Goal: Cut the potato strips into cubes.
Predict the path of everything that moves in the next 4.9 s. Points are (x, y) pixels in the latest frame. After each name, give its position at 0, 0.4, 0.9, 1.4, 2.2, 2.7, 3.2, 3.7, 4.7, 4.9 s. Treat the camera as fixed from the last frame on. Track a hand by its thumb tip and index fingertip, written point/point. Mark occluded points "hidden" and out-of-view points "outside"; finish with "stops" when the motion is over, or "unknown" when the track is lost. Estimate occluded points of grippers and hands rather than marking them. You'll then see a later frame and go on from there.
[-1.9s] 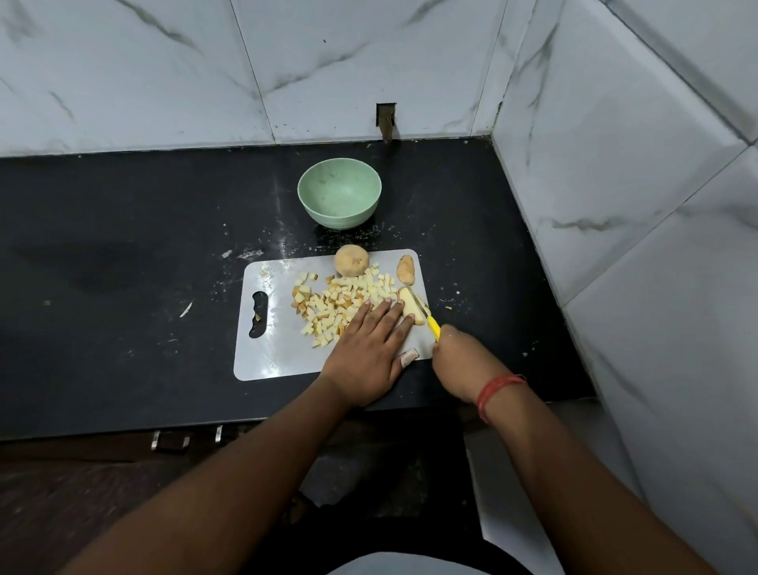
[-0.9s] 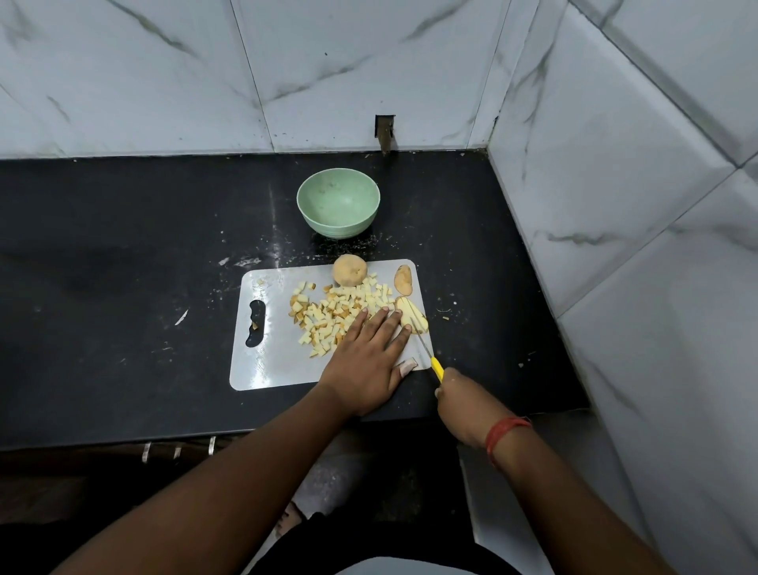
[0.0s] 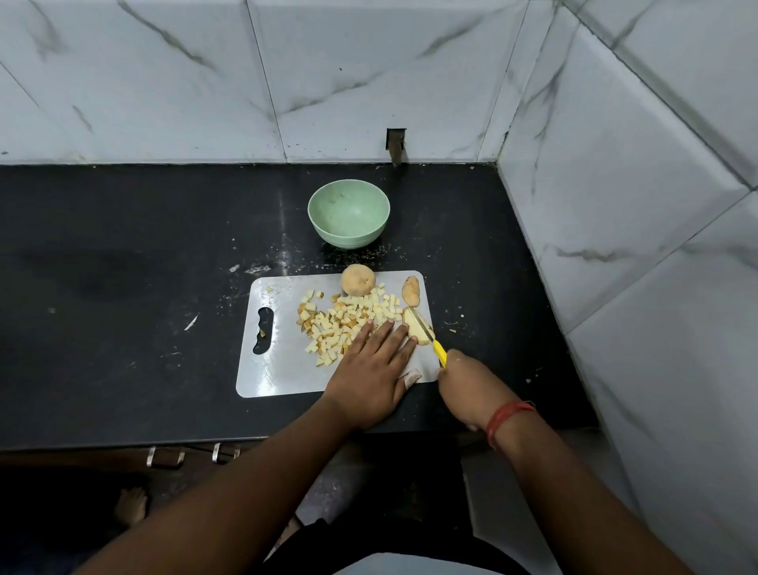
yellow-handled knife: (434, 340) (428, 341) (425, 342) (431, 343) (454, 370) (455, 309) (428, 302) (420, 302) (408, 290) (419, 289)
potato slice in strips: (417, 326) (418, 325) (419, 325) (420, 325) (419, 325) (420, 325) (420, 322) (415, 323) (407, 311) (413, 311)
left hand: (413, 371)/(410, 337) (413, 371)/(406, 335) (414, 371)/(408, 334) (415, 370)/(407, 333) (417, 369)/(408, 334) (417, 370)/(410, 335) (421, 378)/(415, 334) (427, 383)/(418, 337) (417, 377)/(414, 341) (411, 369)/(405, 338)
right hand: (447, 370)/(447, 374) (442, 373)/(438, 372) (435, 373)/(436, 371) (447, 379)/(446, 375) (470, 397)/(469, 400) (457, 334)/(454, 343) (429, 328)/(434, 325) (428, 326)/(426, 316) (418, 312)/(422, 299) (421, 316)/(426, 312)

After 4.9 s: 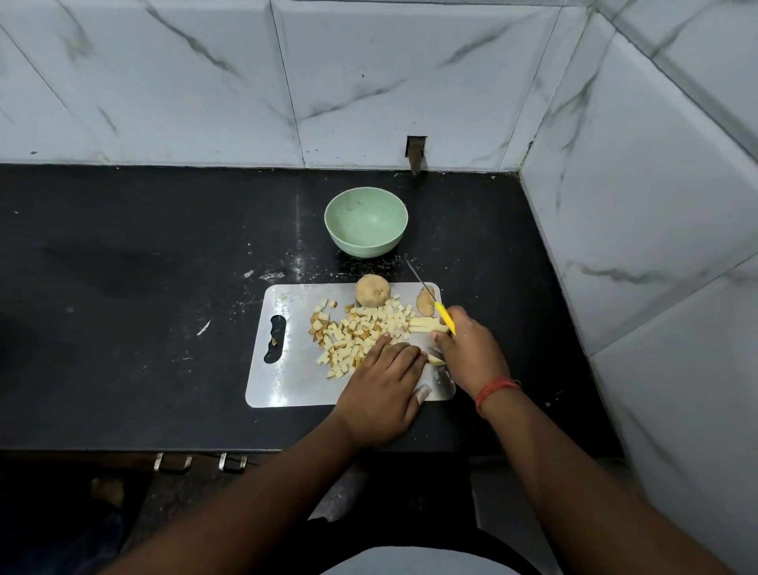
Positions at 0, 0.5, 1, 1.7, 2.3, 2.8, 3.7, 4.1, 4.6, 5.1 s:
yellow-handled knife: (436, 302) (422, 331) (456, 323) (455, 378) (455, 380) (456, 392) (448, 386) (452, 393) (445, 382) (448, 389)
potato strip: (435, 359) (424, 349) (433, 346) stops
right hand: (437, 330)/(442, 326) (434, 350)/(430, 348) (455, 341)/(452, 349) (460, 397)/(467, 405) (462, 405)/(467, 411) (463, 418)/(469, 420) (458, 417)/(459, 412) (458, 420)/(464, 425) (450, 405)/(456, 408) (452, 414)/(459, 418)

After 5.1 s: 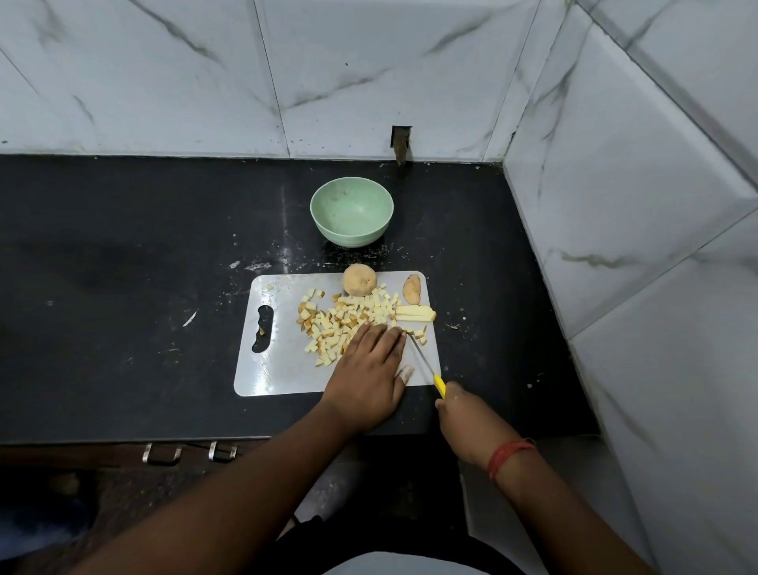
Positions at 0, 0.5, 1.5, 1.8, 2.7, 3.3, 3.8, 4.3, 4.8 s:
yellow-handled knife: (434, 373) (459, 338) (452, 341) (453, 342) (448, 345) (447, 351) (439, 357) (433, 360) (426, 359)
left hand: (405, 365)/(398, 333) (421, 372)/(418, 338) (419, 367)/(405, 327) (402, 361)/(391, 328) (416, 361)/(408, 320) (414, 367)/(400, 329) (410, 366)/(398, 330) stops
right hand: (438, 398)/(444, 401) (458, 361)/(462, 375) (454, 363)/(464, 377) (454, 362)/(463, 378) (450, 367)/(458, 382) (451, 374)/(457, 389) (442, 384)/(448, 391) (439, 387)/(442, 389) (435, 390)/(441, 384)

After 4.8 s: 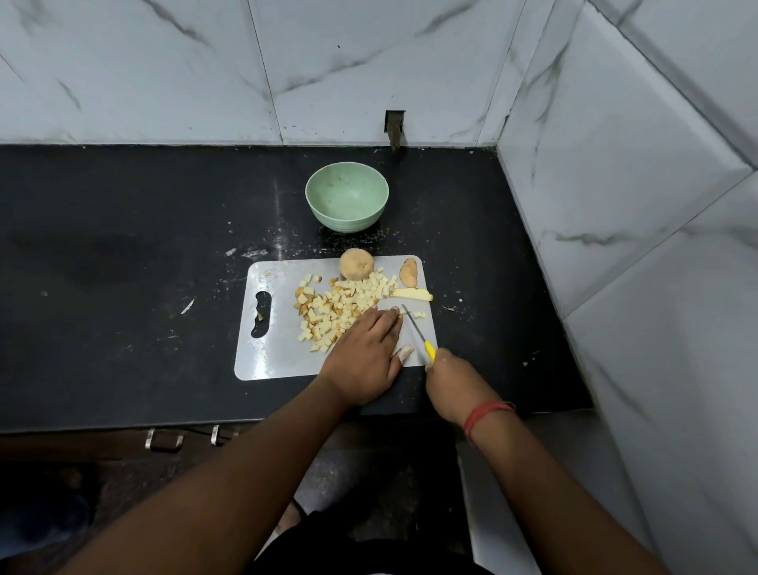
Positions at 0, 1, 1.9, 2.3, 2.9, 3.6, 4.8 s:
yellow-handled knife: (424, 340) (430, 353) (425, 349) (418, 342) (426, 352) (454, 311) (451, 317)
left hand: (405, 347)/(394, 315) (399, 342)/(388, 312) (394, 340)/(385, 314) (393, 340)/(384, 313) (392, 340)/(383, 313) (427, 342)/(421, 302) (423, 332)/(410, 300)
right hand: (433, 370)/(439, 364) (436, 375)/(443, 384) (430, 371)/(437, 376) (424, 361)/(431, 369) (430, 372)/(439, 384) (449, 336)/(453, 354) (453, 339)/(456, 349)

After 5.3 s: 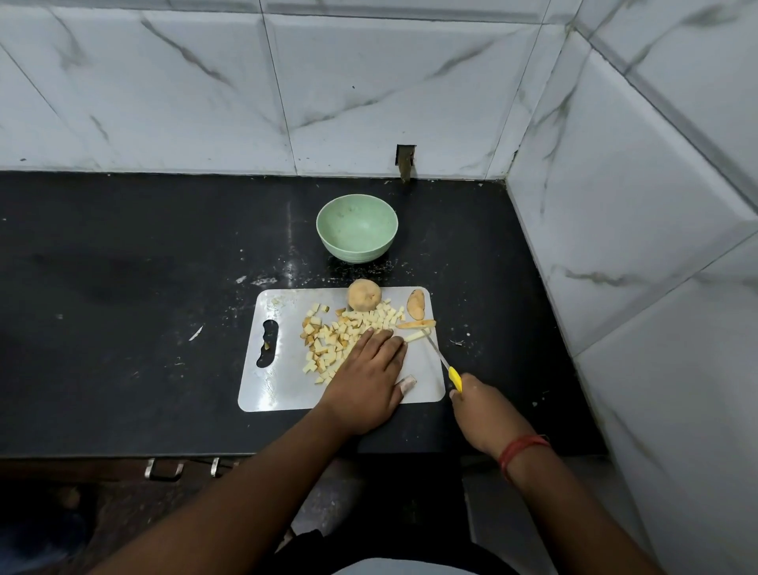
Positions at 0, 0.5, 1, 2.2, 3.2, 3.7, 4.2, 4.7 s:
yellow-handled knife: (448, 365) (450, 375) (444, 378) (429, 372) (457, 356) (474, 347) (450, 350) (450, 365)
left hand: (410, 376)/(399, 342) (409, 375)/(399, 342) (408, 373)/(399, 342) (405, 374)/(397, 342) (413, 377)/(405, 346) (426, 375)/(419, 336) (415, 367)/(407, 333) (421, 370)/(412, 332)
right hand: (453, 388)/(460, 398) (456, 400)/(462, 408) (449, 405)/(455, 411) (441, 398)/(443, 400) (456, 380)/(458, 393) (469, 369)/(472, 386) (453, 370)/(460, 373) (454, 389)/(459, 394)

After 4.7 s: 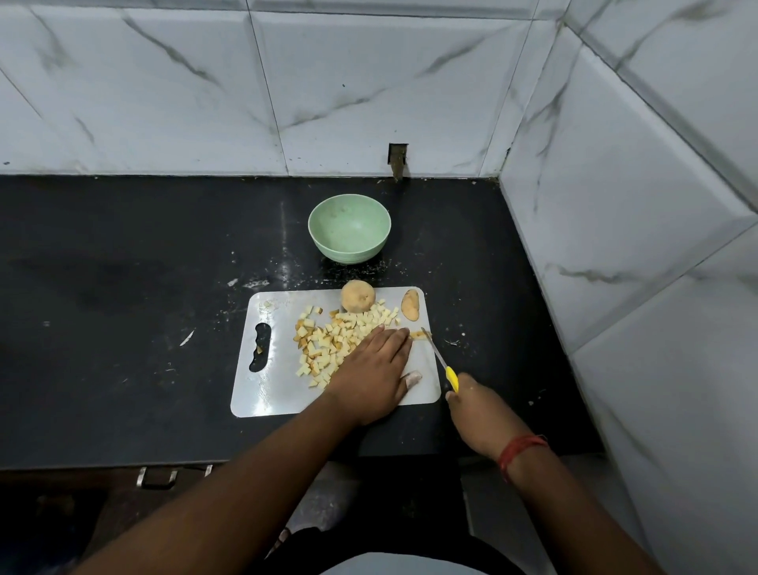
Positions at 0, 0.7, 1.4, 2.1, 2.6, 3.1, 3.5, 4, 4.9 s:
yellow-handled knife: (445, 365) (444, 361) (448, 366) (444, 364) (430, 362) (431, 361) (426, 360) (429, 363) (429, 372)
left hand: (416, 371)/(407, 333) (415, 366)/(402, 332) (419, 364)/(403, 332) (421, 369)/(403, 332) (413, 362)/(396, 334) stops
right hand: (450, 389)/(455, 395) (448, 384)/(454, 389) (450, 390)/(457, 397) (449, 390)/(454, 396) (441, 393)/(443, 391) (441, 386)/(442, 391) (439, 389)/(439, 390) (441, 390)/(442, 392) (437, 398)/(441, 398)

